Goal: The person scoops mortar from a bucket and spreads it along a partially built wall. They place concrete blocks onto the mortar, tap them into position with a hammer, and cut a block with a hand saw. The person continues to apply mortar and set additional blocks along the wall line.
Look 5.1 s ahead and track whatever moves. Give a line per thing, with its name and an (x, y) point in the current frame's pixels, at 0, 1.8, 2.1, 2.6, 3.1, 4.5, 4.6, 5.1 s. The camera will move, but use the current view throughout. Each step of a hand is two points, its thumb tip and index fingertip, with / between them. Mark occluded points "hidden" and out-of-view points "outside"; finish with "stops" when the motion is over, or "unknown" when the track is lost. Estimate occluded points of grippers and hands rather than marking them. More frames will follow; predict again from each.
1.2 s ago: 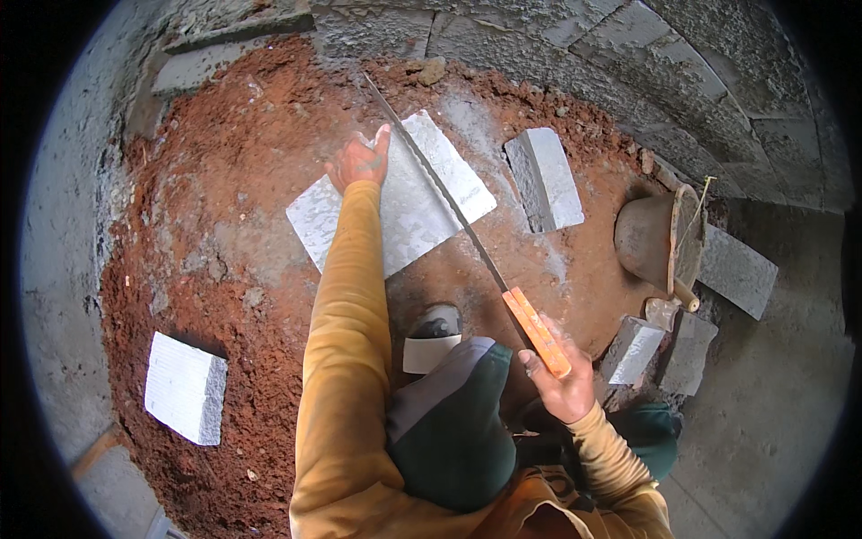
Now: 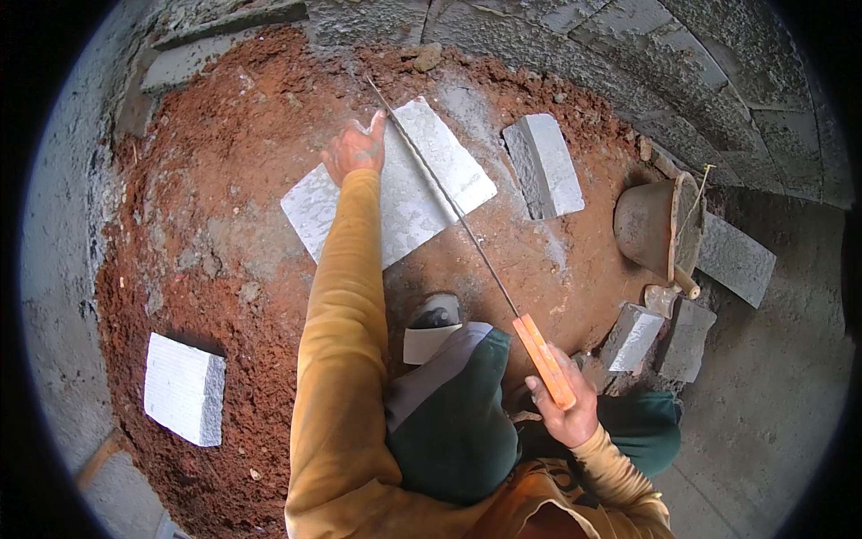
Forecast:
hand saw with orange handle: (490, 269) (497, 258) (493, 246) (512, 273) (487, 256) (651, 352) stops
large white concrete block: (391, 186) (390, 190) (389, 188) (389, 188) (375, 198) hidden hidden hidden
left hand: (379, 114)/(354, 129) (368, 122)/(355, 145) (363, 122)/(352, 144) (366, 119)/(351, 140) (350, 126)/(336, 141) (549, 169)/(517, 136) (583, 159)/(555, 126) (619, 160)/(602, 130)
right hand: (532, 382)/(550, 347) (536, 336)/(542, 294) (546, 339)/(554, 301) (565, 350)/(561, 313) (543, 339)/(543, 303) (621, 467)/(614, 470) (591, 497)/(582, 501) (390, 473)/(385, 470)

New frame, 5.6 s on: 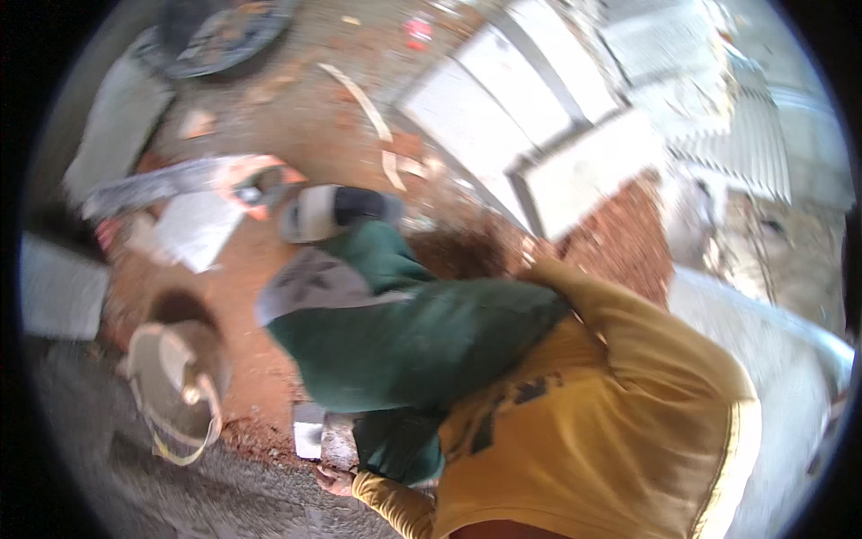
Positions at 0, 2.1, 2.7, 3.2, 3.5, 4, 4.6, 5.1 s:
large white concrete block: hidden (417, 428) (408, 412) (420, 420) (447, 432) (457, 431) (452, 436) (449, 434)
metal-handled hammer: hidden hidden (336, 341) (349, 326) (354, 443) (432, 444) outside outside
left hand: (317, 466)/(314, 467) (450, 436)/(459, 437) (417, 433)/(423, 427) (438, 402)/(432, 432) (458, 413)/(462, 443) (459, 416)/(468, 442) (462, 426)/(468, 439) (462, 424)/(466, 438)

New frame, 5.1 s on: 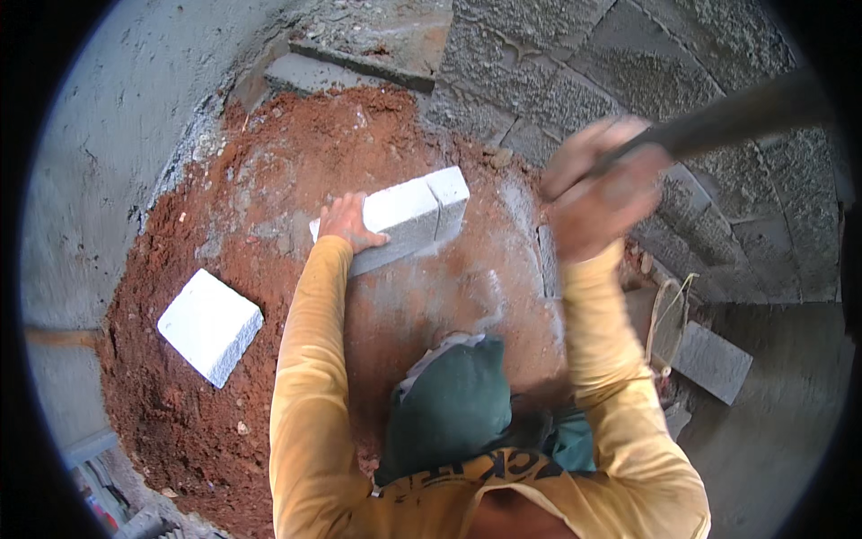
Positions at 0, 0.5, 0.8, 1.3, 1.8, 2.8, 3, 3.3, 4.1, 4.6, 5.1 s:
large white concrete block: (399, 220) (386, 227) (396, 261) (393, 259) (392, 233) (343, 225) (354, 225) (413, 220) (640, 283) (621, 271) (277, 505)
metal-handled hammer: (707, 128) (491, 272) (489, 270) (479, 260) (514, 342) (527, 356) stops
wooden-handled mortar trowel: (659, 363) (659, 363) (659, 363) (659, 363) (659, 363) (652, 348) (657, 346) (646, 344) (661, 351) (669, 389) (764, 64)
left hand: (383, 241)/(362, 198) (376, 253)/(358, 205) (380, 302)/(362, 257) (378, 300)/(358, 255) (371, 261)/(352, 206) (302, 262)/(277, 214) (318, 249)/(284, 205) (389, 234)/(353, 183) (624, 303)/(630, 233) (598, 326)/(590, 244) outside/(189, 509)
right hand: (554, 169)/(533, 167) (496, 310)/(495, 317) (495, 311)/(490, 314) (482, 297)/(475, 305) (520, 368)/(529, 367) (650, 356)/(655, 353) (670, 368)/(675, 366) (655, 353)/(653, 353) (658, 390)/(660, 383) (679, 398)/(678, 387) (818, 156)/(792, 146)

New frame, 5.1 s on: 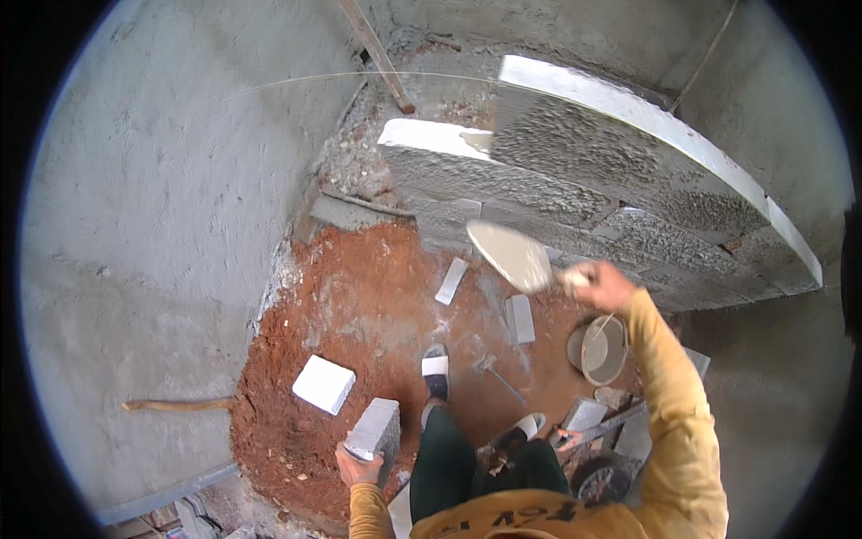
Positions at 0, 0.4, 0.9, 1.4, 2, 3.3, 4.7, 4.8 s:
large white concrete block: (374, 434) (356, 438) (341, 386) (346, 388) (350, 383) (405, 410) (374, 407) (371, 407)
wooden-handled mortar trowel: (523, 261) (433, 132) (465, 155) (464, 216) (440, 197) (587, 372) (498, 143) (487, 134)
left hand: (382, 457)/(344, 442) (363, 461)/(329, 448) (343, 413)/(311, 400) (343, 409)/(313, 390) (348, 406)/(318, 388) (393, 445)/(370, 407) (380, 436)/(340, 419) (376, 437)/(341, 421)
right hand: (568, 294)/(565, 282) (482, 173)/(483, 152) (471, 214)/(488, 199) (462, 251)/(469, 244) (439, 244)/(456, 232) (598, 377)/(597, 380) (546, 197)/(551, 180) (531, 189)/(533, 172)

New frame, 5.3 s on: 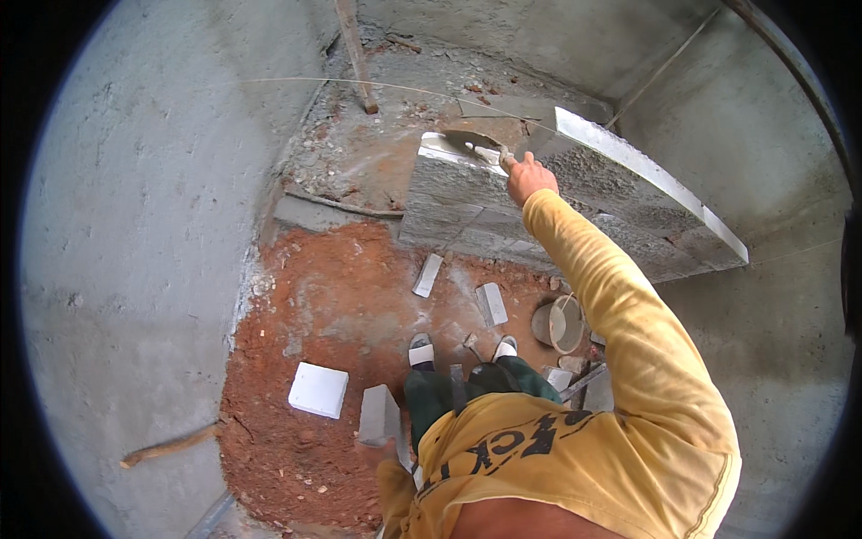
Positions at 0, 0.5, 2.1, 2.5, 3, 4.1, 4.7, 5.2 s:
large white concrete block: (380, 415) (382, 413) (522, 317) (521, 319) (528, 309) (529, 310) (531, 309) (516, 298)
wooden-handled mortar trowel: (482, 146) (485, 145) (582, 339) (570, 331) (565, 322) (572, 333) (546, 303) (549, 298)
left hand: (392, 439)/(357, 438) (397, 436)/(363, 436) (522, 312)/(508, 294) (533, 309)/(525, 285) (515, 322)/(514, 304) (521, 326)/(509, 303) (523, 322)/(513, 295) (507, 315)/(495, 287)
right hand: (517, 174)/(510, 165) (508, 171)/(507, 162) (583, 359)/(588, 361) (574, 348)/(579, 346) (571, 338)/(576, 337) (583, 353)/(582, 348) (571, 316)/(573, 305) (567, 322)/(571, 313)

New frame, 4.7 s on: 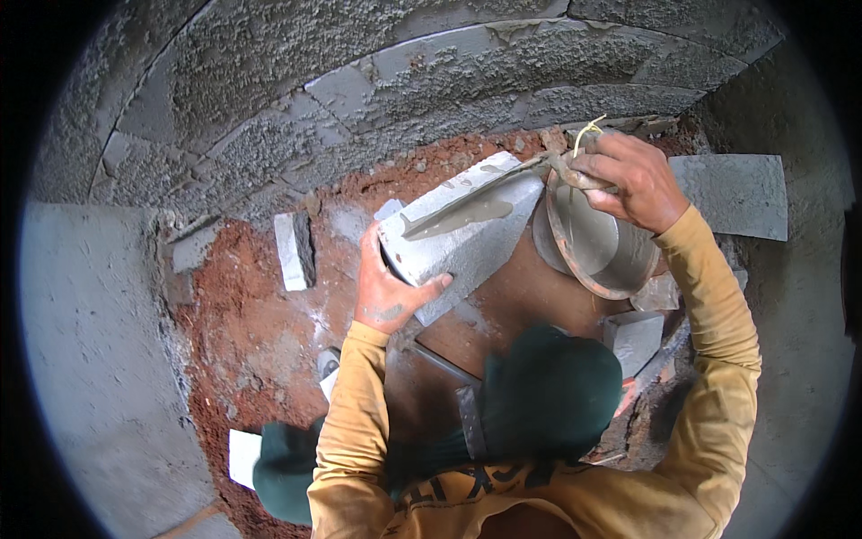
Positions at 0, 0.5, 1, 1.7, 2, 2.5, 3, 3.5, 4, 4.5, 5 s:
large white concrete block: (458, 232) (407, 222) (403, 220) (400, 222) (400, 232) (396, 223) (395, 222) (396, 221) (393, 235) (388, 228) (396, 225)
wooden-handled mortar trowel: (492, 193) (525, 173) (606, 236) (541, 147) (430, 165) (406, 194) (645, 212) (626, 230) (429, 162) (500, 170) (638, 213)
left hand: (446, 280)/(386, 221) (397, 277)/(332, 226) (380, 275)/(323, 221) (371, 277)/(324, 220) (375, 274)/(330, 217) (376, 271)/(333, 213) (367, 273)/(323, 215) (370, 274)/(324, 212) (379, 269)/(331, 203) (380, 271)/(330, 205) (379, 274)/(332, 216)
right hand: (595, 198)/(582, 162) (602, 219)/(603, 190) (619, 255)/(630, 247) (636, 196)/(624, 168) (530, 181)/(511, 147) (499, 214)/(478, 181) (667, 257)/(677, 246) (659, 263)/(665, 259) (534, 186)/(523, 154) (577, 188)/(565, 161) (659, 277)/(673, 261)

